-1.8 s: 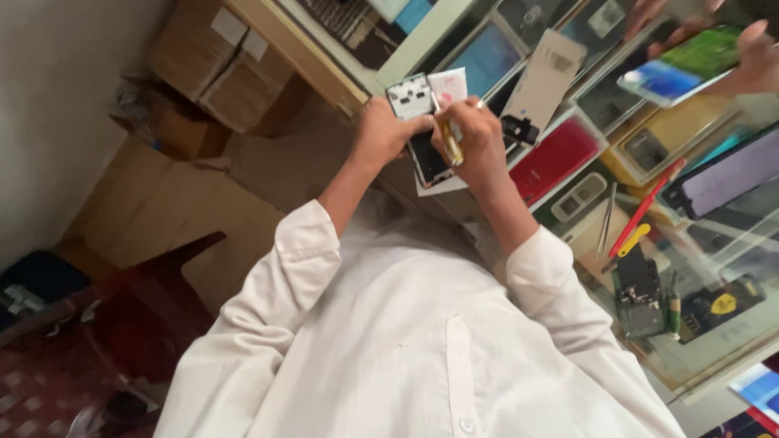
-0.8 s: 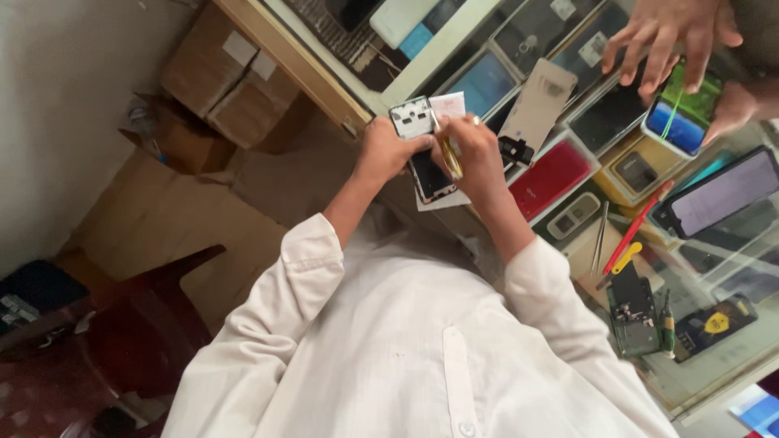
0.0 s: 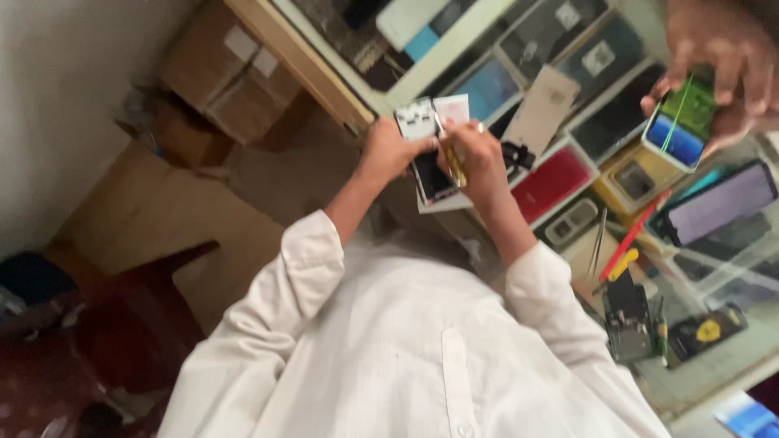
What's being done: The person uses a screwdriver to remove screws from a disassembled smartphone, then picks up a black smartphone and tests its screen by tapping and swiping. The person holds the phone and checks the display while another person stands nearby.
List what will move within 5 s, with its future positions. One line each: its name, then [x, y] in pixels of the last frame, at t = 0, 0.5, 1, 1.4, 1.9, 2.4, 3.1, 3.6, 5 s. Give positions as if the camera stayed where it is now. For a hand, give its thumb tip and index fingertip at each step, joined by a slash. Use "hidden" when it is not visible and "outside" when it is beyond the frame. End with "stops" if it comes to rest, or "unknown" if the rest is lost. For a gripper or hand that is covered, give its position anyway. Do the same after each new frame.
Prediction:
disassembled smartphone frame: [426, 150] [426, 152] [423, 155] [422, 160] [415, 166] [410, 173] [448, 225] [391, 198] [254, 101]
yellow-handled screwdriver: [450, 157] [450, 165] [445, 154] [442, 150] [447, 168] [539, 224] [563, 215] stops
metal tweezers: [598, 243] [598, 243] [598, 243] [598, 243] [598, 243] [590, 244] [580, 246] [558, 238] [438, 147]
white packet with red OG print: [453, 114] [453, 114] [453, 114] [453, 114] [453, 114] [453, 114] [453, 114] [453, 114] [417, 108]
left hand: [434, 143]/[423, 135] [438, 144]/[423, 135] [429, 144]/[419, 143] [430, 148]/[419, 146] [424, 156]/[415, 152] [416, 160]/[409, 156] [452, 210]/[452, 198] [397, 187]/[400, 179] [256, 83]/[264, 87]
right hand: [444, 155]/[443, 124] [443, 159]/[443, 127] [435, 152]/[441, 137] [430, 144]/[437, 134] [429, 162]/[439, 152] [529, 226]/[542, 244] [584, 268]/[598, 265] [562, 264]/[570, 252] [401, 119]/[420, 115]

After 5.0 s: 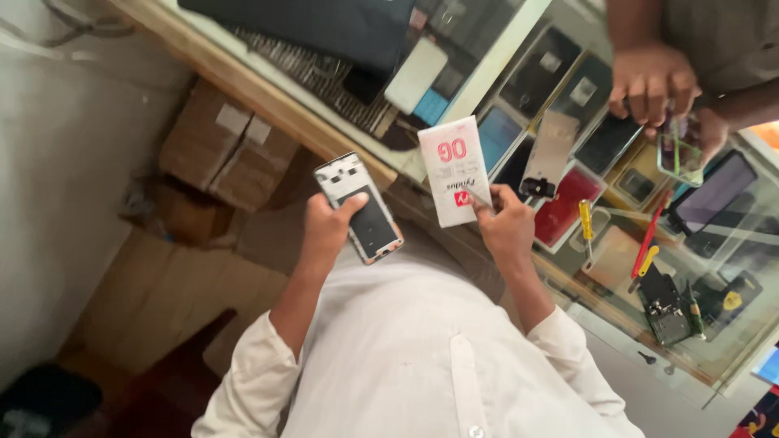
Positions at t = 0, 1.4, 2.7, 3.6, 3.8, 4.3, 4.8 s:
disassembled smartphone frame: [359, 208] [454, 185] [468, 187] stops
metal tweezers: [482, 201] [508, 250] [514, 264] [514, 260] [516, 261] [511, 253] [512, 254]
white packet with red OG print: [455, 172] [530, 188] stops
left hand: [362, 195]/[362, 195] [463, 183]/[446, 176] [477, 182]/[466, 173] stops
right hand: [472, 197]/[484, 191] [494, 228]/[497, 228] [507, 241]/[514, 242] [508, 236]/[513, 238] [509, 238]/[514, 239] [507, 236]/[512, 235] [505, 230]/[510, 230]

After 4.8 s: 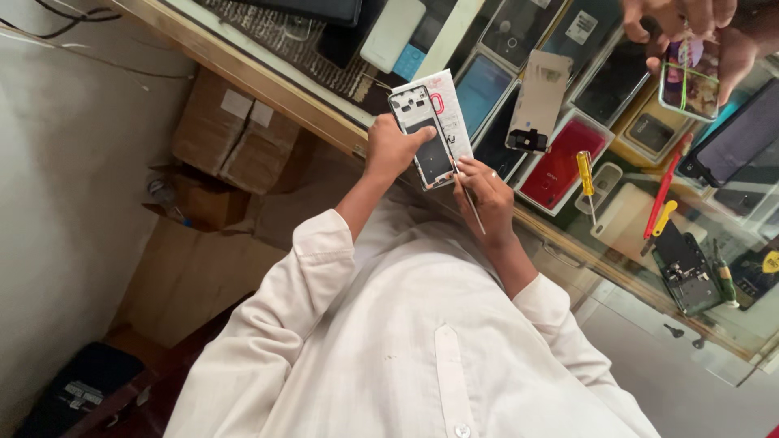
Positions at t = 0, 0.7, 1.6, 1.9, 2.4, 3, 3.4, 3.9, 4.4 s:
metal tweezers: [471, 204] [468, 201] [460, 177] [456, 171] [457, 158] [447, 133] [450, 120] [453, 106] [450, 103]
left hand: [432, 131]/[421, 125] [431, 132]/[421, 126] [431, 131]/[419, 124] [432, 131]/[419, 123] [431, 128]/[419, 122] [429, 124]/[416, 120] [428, 126]/[416, 122] [429, 123]/[418, 119] [429, 115]/[418, 111]
right hand: [456, 177]/[460, 177] [454, 176]/[458, 175] [448, 156]/[453, 150] [443, 147]/[448, 145] [441, 133]/[447, 131] [428, 109]/[432, 99] [426, 90]/[432, 89] [427, 83]/[430, 85] [426, 77]/[431, 79]

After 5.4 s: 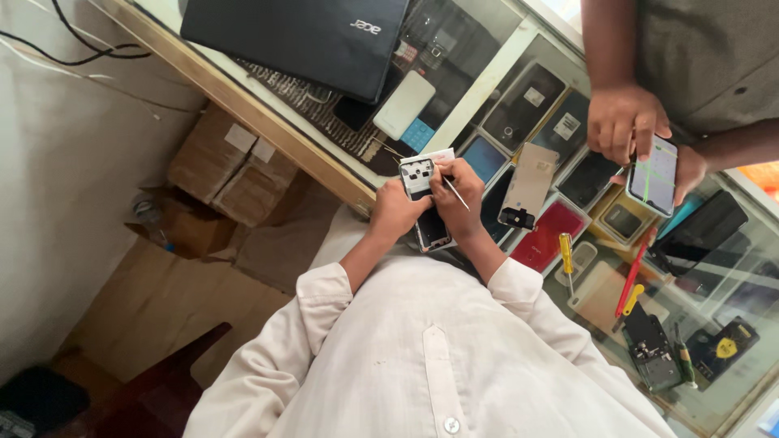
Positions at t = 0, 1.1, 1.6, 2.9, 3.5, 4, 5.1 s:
disassembled smartphone frame: [426, 203] [421, 221] [421, 222] [421, 223] [423, 225] [421, 225] [411, 194]
metal tweezers: [455, 192] [490, 204] [490, 204] [494, 204] [486, 196] [495, 196] [487, 232]
black smartphone: [699, 232] [699, 232] [699, 232] [699, 232] [699, 232] [699, 232] [607, 184]
left hand: [431, 197]/[422, 189] [428, 202]/[431, 208] [428, 201]/[429, 208] [429, 204]/[433, 207] [431, 205]/[434, 208] [431, 205]/[436, 208] [412, 158]/[396, 168]
right hand: [435, 169]/[438, 170] [454, 193]/[459, 192] [454, 193]/[458, 193] [449, 193]/[457, 194] [444, 189]/[446, 189] [450, 189]/[455, 189] [601, 206]/[617, 211]

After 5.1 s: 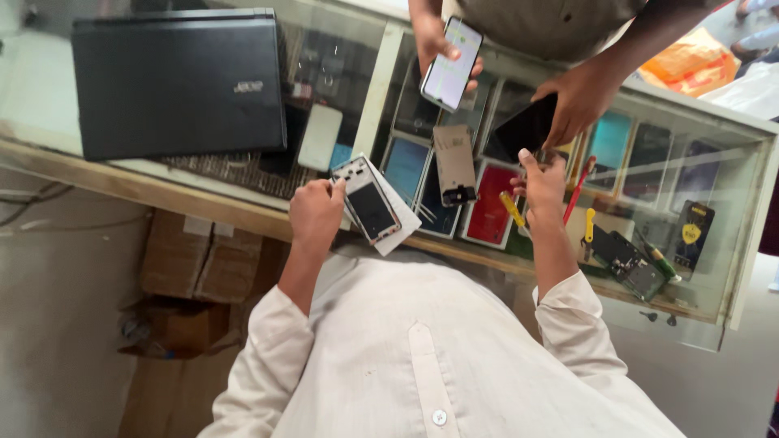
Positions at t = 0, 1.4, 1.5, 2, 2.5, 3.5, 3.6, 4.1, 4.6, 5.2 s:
black smartphone: [526, 129] [508, 290] [503, 288] [558, 301] [756, 313] [743, 372] [739, 368] outside outside outside
left hand: [343, 177]/[335, 191] [476, 198]/[455, 224] [477, 199]/[465, 221] [531, 215]/[513, 239] [672, 217]/[636, 255] [618, 254]/[577, 291] [620, 255]/[574, 288] [688, 309]/[655, 312] [691, 318]/[643, 340] [694, 339]/[683, 244]
right hand: [525, 150]/[542, 148] [549, 254]/[511, 231] [533, 259]/[505, 242] [606, 252]/[570, 235] [732, 233]/[681, 221] [696, 268]/[636, 267] [698, 262]/[643, 260] [715, 302]/[671, 292] [706, 296]/[687, 323] [665, 247]/[637, 248]

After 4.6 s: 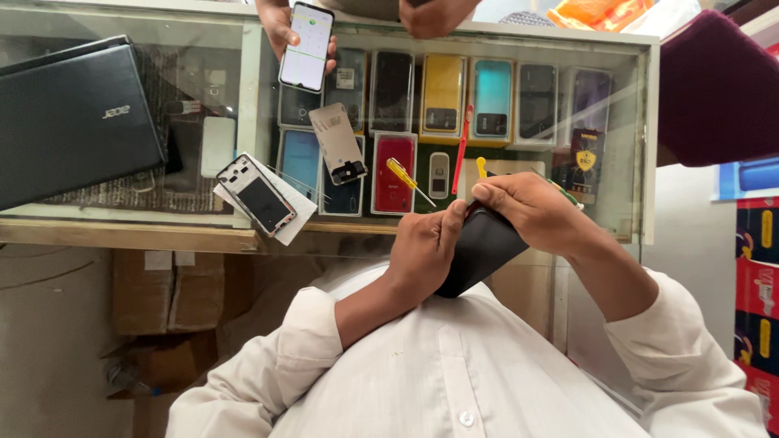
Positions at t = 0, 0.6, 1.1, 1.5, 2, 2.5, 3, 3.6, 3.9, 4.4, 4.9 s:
black smartphone: [481, 249] [469, 207] [432, 196] [343, 165] [385, 166] [425, 219] [417, 193] [529, 162] [526, 176] [545, 233] [618, 267]
clear phone case with black rim: hidden hidden [467, 209] [517, 138] [519, 108] stops
left hand: [460, 205]/[451, 237] [488, 226]/[451, 150] [456, 191]/[415, 149] [299, 119]/[354, 88] [356, 111]/[421, 89] [434, 139]/[490, 151] [404, 134]/[454, 132] [468, 158]/[479, 157] [453, 184]/[474, 201] [518, 277]/[534, 277] [576, 295]/[592, 304]
right hand: [478, 187]/[482, 215] [457, 158]/[444, 166] [460, 150]/[446, 158] [574, 124]/[562, 113] [523, 129]/[567, 91] [401, 146]/[432, 78] [548, 199]/[536, 194] [594, 168]/[601, 145] [602, 159]/[585, 131] [602, 156]/[558, 146] [718, 196]/[633, 172]

